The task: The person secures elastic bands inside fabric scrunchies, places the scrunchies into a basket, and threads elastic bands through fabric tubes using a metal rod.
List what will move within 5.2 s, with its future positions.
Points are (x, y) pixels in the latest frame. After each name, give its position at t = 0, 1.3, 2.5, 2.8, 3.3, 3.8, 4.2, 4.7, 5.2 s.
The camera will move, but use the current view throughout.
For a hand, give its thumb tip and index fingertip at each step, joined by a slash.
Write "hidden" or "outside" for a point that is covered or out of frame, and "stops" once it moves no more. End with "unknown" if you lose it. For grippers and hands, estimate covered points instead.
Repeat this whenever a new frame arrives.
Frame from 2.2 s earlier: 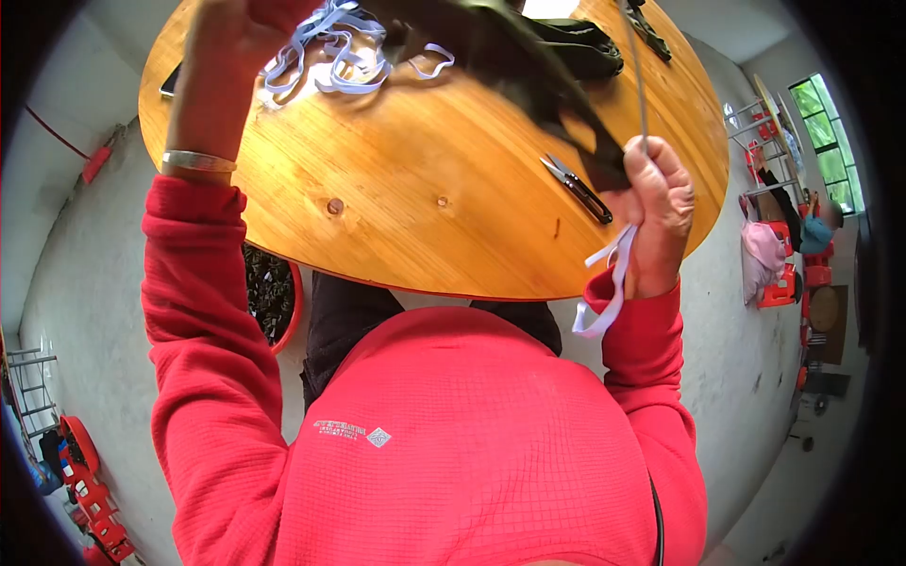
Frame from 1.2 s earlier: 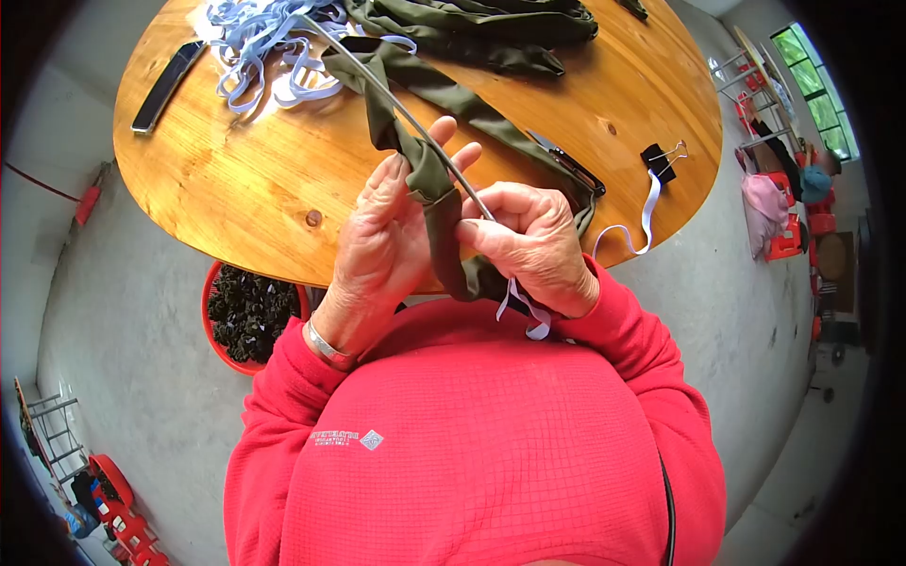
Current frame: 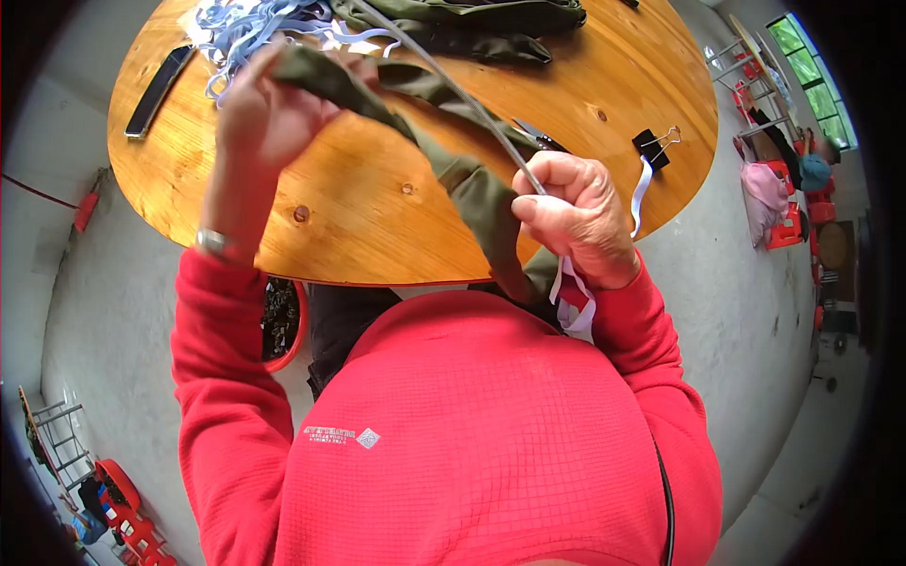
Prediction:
olive green fabric tube loop: (460, 177) (433, 181) (439, 164) (426, 169) (402, 208) (375, 211) (406, 197) (414, 178) (423, 188)
thin metal threading rod: (464, 96) (509, 143) (374, 131) (454, 122) (383, 143) (444, 147) (407, 135) (427, 134) (491, 141)
pale lavender elastic band: (573, 300) (541, 328) (521, 309) (524, 318) (549, 328) (601, 240) (601, 232) (587, 225) (532, 313)
left hand: (281, 51)/(334, 42) (333, 111)/(362, 98) (348, 138)/(376, 123) (321, 144)/(348, 124) (249, 153)/(294, 109) (218, 139)/(242, 117) (286, 100)/(308, 97) (407, 212)/(420, 237) (440, 227)/(429, 256)
right hand: (515, 206)/(522, 205) (479, 271)/(518, 215) (462, 221)/(455, 210) (458, 248)/(477, 183) (483, 253)/(477, 252) (440, 285)/(458, 227) (450, 229)/(453, 228) (461, 210)/(458, 215) (491, 222)/(494, 209)

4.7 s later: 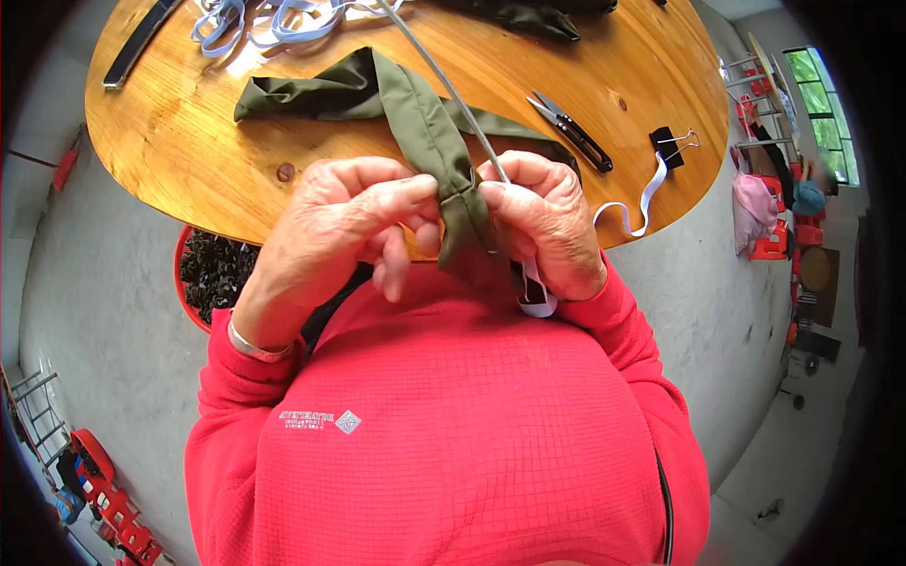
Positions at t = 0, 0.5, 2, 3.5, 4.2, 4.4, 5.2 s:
olive green fabric tube loop: (432, 141) (444, 155) (404, 104) outside (476, 117) (482, 126) (497, 171)
thin metal threading rod: (453, 92) (533, 112) (533, 190) hidden hidden hidden hidden
pale lavender elastic band: (623, 224) (556, 314) (577, 281) (653, 286) (602, 308) (597, 309) (609, 313)
left hand: (421, 181)/(431, 212) (461, 204)/(442, 236) (383, 108)/(378, 150) unknown
right hand: (482, 186)/(476, 191) (523, 206)/(523, 191) (629, 301)/(621, 280) (737, 157)/(702, 133) (632, 213)/(612, 191) (586, 212)/(572, 168) (583, 222)/(567, 196)

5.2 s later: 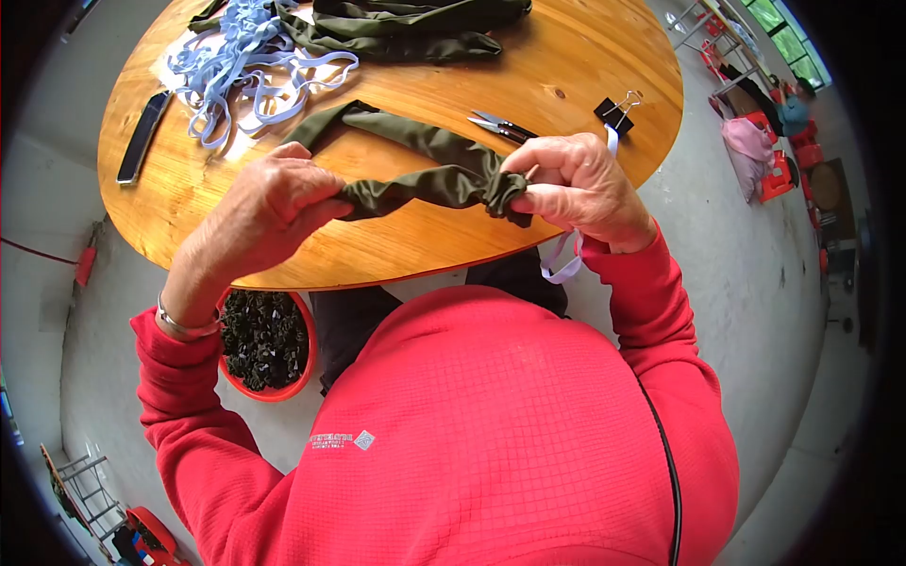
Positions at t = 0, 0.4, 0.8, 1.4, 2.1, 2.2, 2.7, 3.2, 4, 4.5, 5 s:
olive green fabric tube loop: (432, 184) (426, 208) (389, 186) (380, 188) (397, 184) (407, 181) (398, 195) (398, 189) (417, 181) (399, 188) (379, 172)
pale lavender elastic band: (561, 269) (535, 256) (535, 235) (604, 173) (566, 174) (579, 179) (558, 247) (565, 256) (526, 238) (520, 231) (500, 220)
left hand: (334, 210)/(330, 200) (388, 210)/(383, 203) (289, 196)/(287, 197) (345, 208)/(344, 194) (363, 214)/(351, 207) (381, 208)/(379, 194) (300, 209)/(282, 211) (356, 203)/(355, 195) (372, 196)/(372, 187) (343, 201)/(335, 205) (330, 196)/(300, 206)
right hand: (508, 200)/(493, 185) (471, 200)/(487, 212) (503, 179)/(527, 201) (414, 198)/(414, 160) (441, 184)/(448, 183) (417, 185)/(429, 183) (492, 168)/(503, 166) (430, 179)/(436, 161) (455, 176)/(460, 173) (468, 181)/(472, 183) (454, 168)/(453, 155)

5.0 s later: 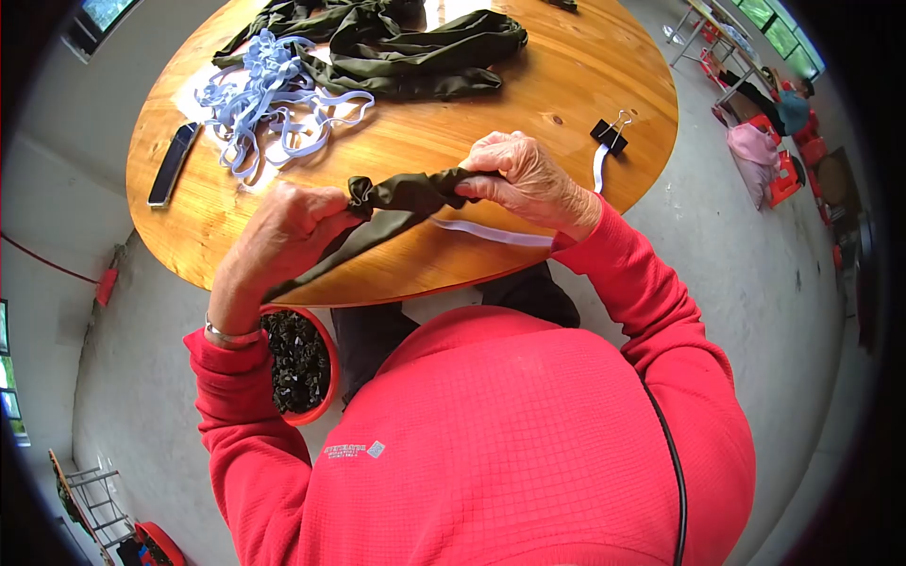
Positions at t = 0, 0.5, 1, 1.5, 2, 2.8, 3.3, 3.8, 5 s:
olive green fabric tube loop: (396, 198) (390, 229) (416, 220) (405, 194) (370, 152) (370, 182) (359, 178) (370, 180) (364, 201)
pale lavender elastic band: (503, 236) (495, 248) (520, 259) (447, 227) (420, 203) (455, 249) (430, 226) (389, 216) (437, 280)
left hand: (354, 218)/(328, 227) (370, 244)/(376, 235) (334, 218)/(321, 218) (383, 201)/(380, 193) (332, 156)/(346, 151) (315, 187)/(293, 197) (292, 194)/(289, 205) (342, 193)/(329, 201) (288, 222)/(302, 213)
right hand: (461, 193)/(460, 181) (448, 194)/(454, 189) (498, 161)/(503, 167) (424, 186)/(439, 185) (411, 160)/(406, 144) (440, 184)/(448, 173) (445, 187)/(451, 174) (401, 188)/(387, 116) (463, 156)/(465, 162)

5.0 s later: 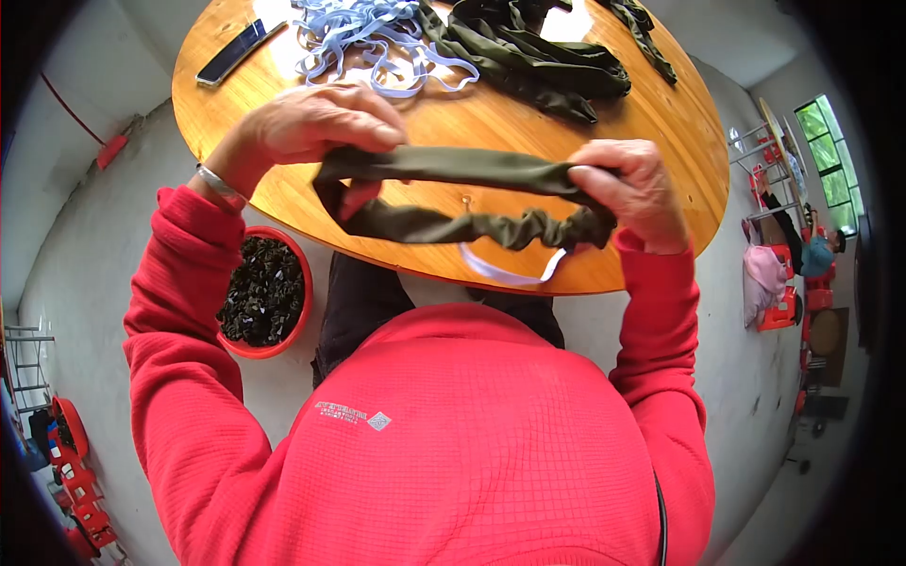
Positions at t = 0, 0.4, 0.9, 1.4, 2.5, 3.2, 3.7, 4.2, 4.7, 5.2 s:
olive green fabric tube loop: (467, 170) (488, 162) (491, 189) (497, 181) (493, 204) (480, 196) (489, 203) (490, 200) (497, 215) (494, 213)
pale lavender elastic band: (507, 277) (495, 242) (458, 233) (489, 241) (477, 226) hidden hidden hidden hidden hidden
left hand: (380, 154)/(395, 151) (394, 147)/(394, 145) (440, 178)/(439, 174) (424, 163)/(438, 164) (439, 178)/(430, 195) (435, 183)/(437, 184) (448, 180)/(448, 188) (457, 175)/(460, 183) (464, 213)/(467, 214) (468, 211)/(477, 199)
right hand: (573, 175)/(570, 180) (595, 184)/(592, 189) (553, 202)/(546, 193) (572, 198)/(565, 196) (566, 231)/(561, 224) (560, 214)/(552, 207) (557, 205)/(542, 193) (535, 211)/(525, 198) (523, 221)/(514, 206) (531, 214)/(531, 206)

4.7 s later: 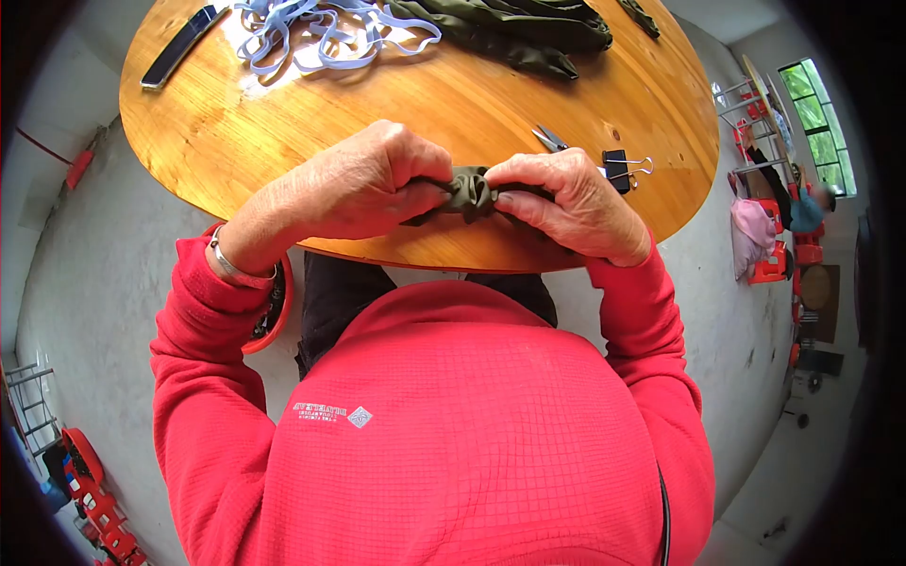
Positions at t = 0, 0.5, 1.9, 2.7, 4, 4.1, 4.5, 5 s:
olive green fabric tube loop: (470, 194) (466, 193) (436, 211) (443, 184) (475, 224) (475, 222) (477, 226) (475, 238)
pale lavender elastic band: hidden hidden (525, 161) (537, 160) (497, 176) (499, 176) (496, 180) (489, 185)
black binder clip: (616, 171) (616, 171) (616, 171) (616, 171) (576, 176) stops
left hand: (432, 195)/(435, 195) (433, 196)/(445, 179) (392, 218)/(397, 198) (339, 148)/(375, 155) (426, 194)/(431, 195) (428, 188)/(433, 195) (427, 200)/(429, 213) (420, 220)/(416, 225)
right hand: (502, 199)/(490, 182) (510, 191)/(509, 181) (473, 230)/(470, 210) (499, 228)/(486, 201) (551, 224)/(540, 215) (548, 223)/(534, 210) (540, 225)/(519, 211) (535, 237)/(521, 220)

